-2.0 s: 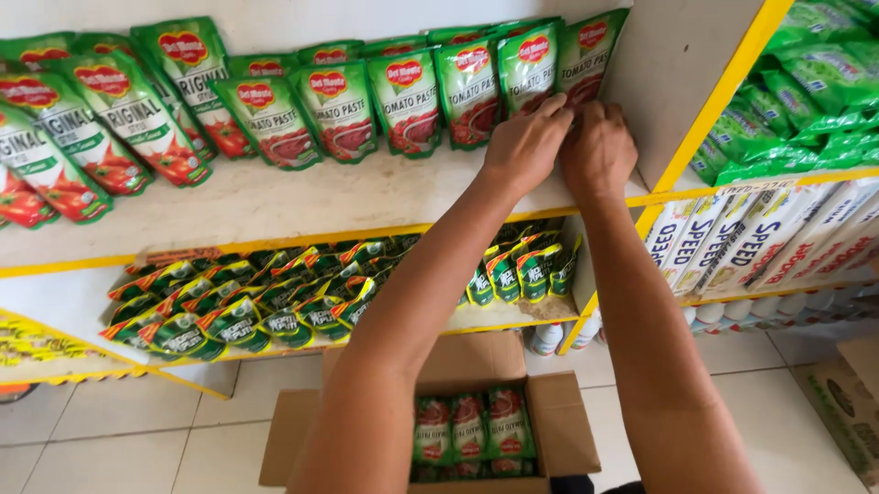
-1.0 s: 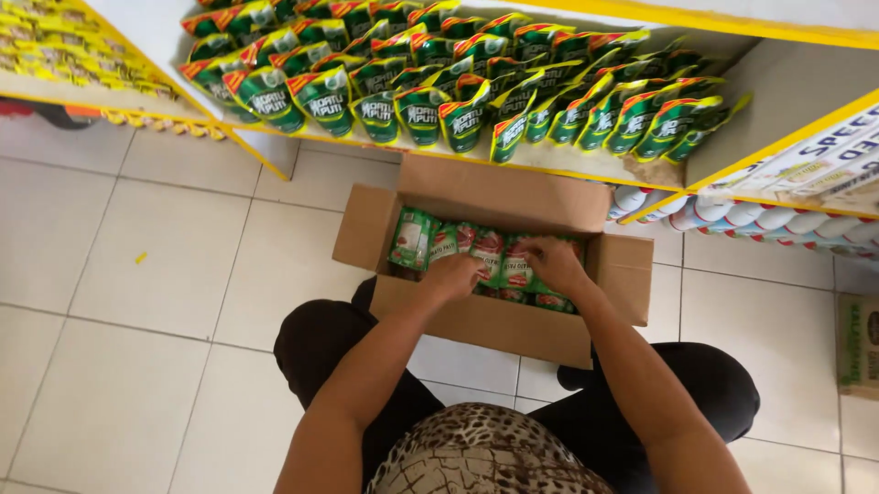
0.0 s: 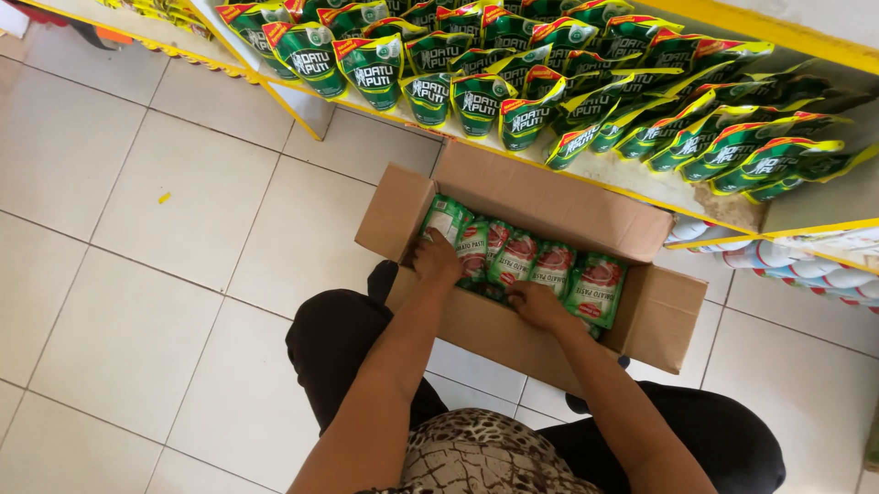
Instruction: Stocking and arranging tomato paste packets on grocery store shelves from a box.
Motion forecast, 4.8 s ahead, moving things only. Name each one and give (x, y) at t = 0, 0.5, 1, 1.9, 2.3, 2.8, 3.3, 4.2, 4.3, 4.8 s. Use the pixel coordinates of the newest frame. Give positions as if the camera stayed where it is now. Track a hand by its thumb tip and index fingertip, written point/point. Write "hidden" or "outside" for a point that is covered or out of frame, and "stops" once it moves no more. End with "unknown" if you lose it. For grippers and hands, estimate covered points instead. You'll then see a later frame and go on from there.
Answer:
green tomato paste pouch: (444, 224) (453, 235) (463, 232) (513, 239) (523, 210) (746, 121) outside outside outside outside
left hand: (461, 257)/(426, 229) (466, 242)/(442, 224) (469, 248)/(462, 235) (502, 235)/(496, 228) (504, 241)/(503, 235) (735, 210)/(713, 204) outside outside outside outside
right hand: (509, 299)/(505, 290) (503, 297)/(499, 289) (504, 296)/(499, 288) (517, 265)/(528, 255) (562, 244)/(556, 241) (824, 221)/(815, 217) outside outside outside outside

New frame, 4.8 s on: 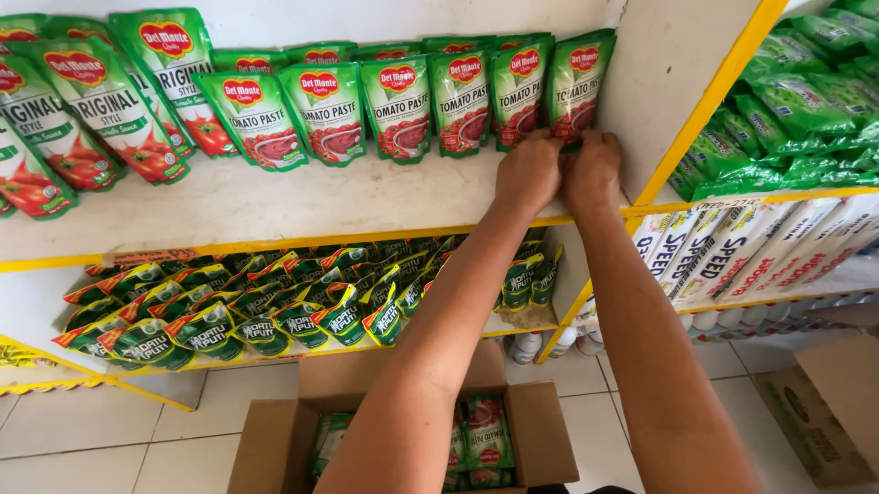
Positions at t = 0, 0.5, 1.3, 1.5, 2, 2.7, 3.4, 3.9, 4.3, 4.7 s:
green tomato paste pouch: (577, 88) (578, 84) (570, 92) (573, 91) (548, 135) stops
left hand: (555, 155)/(561, 150) (555, 148)/(557, 147) (528, 148)/(531, 132) (533, 154)/(540, 137) (405, 353)/(416, 341) (362, 480)/(362, 475) unknown
right hand: (572, 154)/(582, 132) (580, 150)/(579, 131) (559, 163)/(554, 141) (561, 155)/(556, 138) (555, 216)/(553, 203) outside/(423, 476) (382, 486)/(376, 446) outside/(310, 483) unknown

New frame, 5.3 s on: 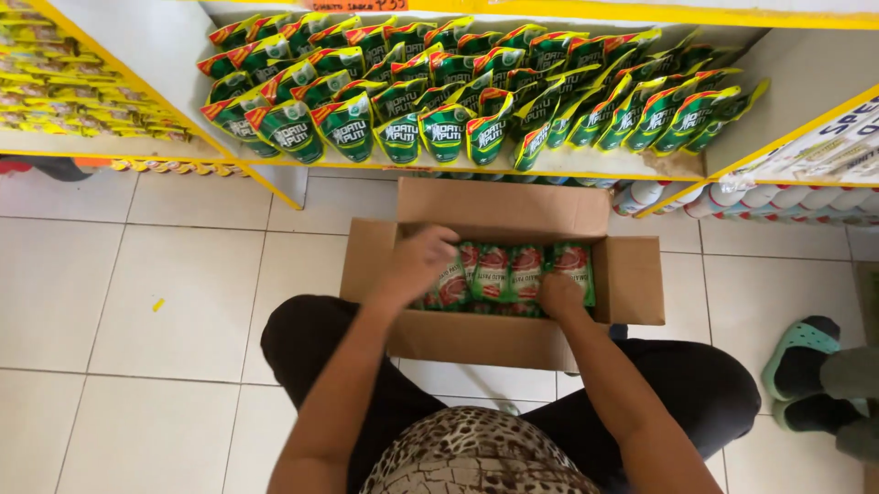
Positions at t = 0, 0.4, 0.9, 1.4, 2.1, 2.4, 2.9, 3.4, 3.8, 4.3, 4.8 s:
green tomato paste pouch: (571, 270) (571, 294) (568, 286) (569, 285) (519, 242) (521, 162) (511, 4) outside outside outside outside
left hand: (451, 255)/(450, 243) (535, 323)/(531, 324) (534, 319)/(535, 318) (527, 309)/(531, 308) (509, 267)/(507, 251) (500, 202)/(496, 194) (460, 58)/(452, 44) outside outside outside outside
right hand: (535, 290)/(538, 288) (559, 272)/(558, 272) (556, 267)/(551, 263) (558, 260)/(554, 256) (553, 237)/(557, 232) (554, 181)/(555, 180) (549, 35)/(547, 34) outside outside outside outside

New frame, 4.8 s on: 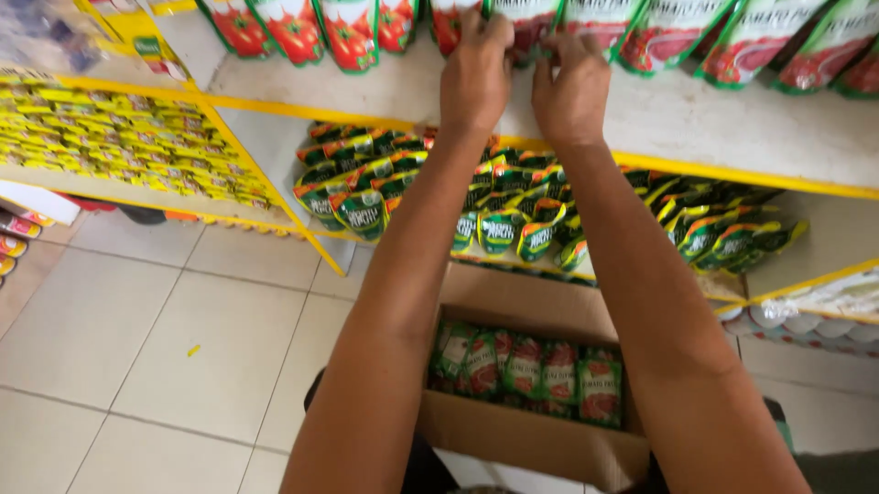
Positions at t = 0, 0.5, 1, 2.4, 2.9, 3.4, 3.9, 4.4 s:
green tomato paste pouch: (526, 23) hidden hidden hidden hidden (571, 58) stops
green tomato paste pouch: (522, 368) (522, 368) (522, 368) (534, 377) (545, 366) (548, 356) (576, 323) (616, 221)
left hand: (505, 52)/(503, 35) (505, 271)/(513, 267) (506, 398)/(508, 395) (509, 407)/(513, 384) (525, 371)/(518, 371) (526, 359)/(519, 354) (542, 339)/(541, 318) (562, 241)/(556, 216)
right hand: (544, 67)/(544, 45) (554, 295)/(547, 288) (548, 390)/(539, 384) (547, 378)/(545, 372) (563, 355)/(565, 353) (559, 368)/(557, 366) (592, 338)/(589, 337) (646, 241)/(640, 237)

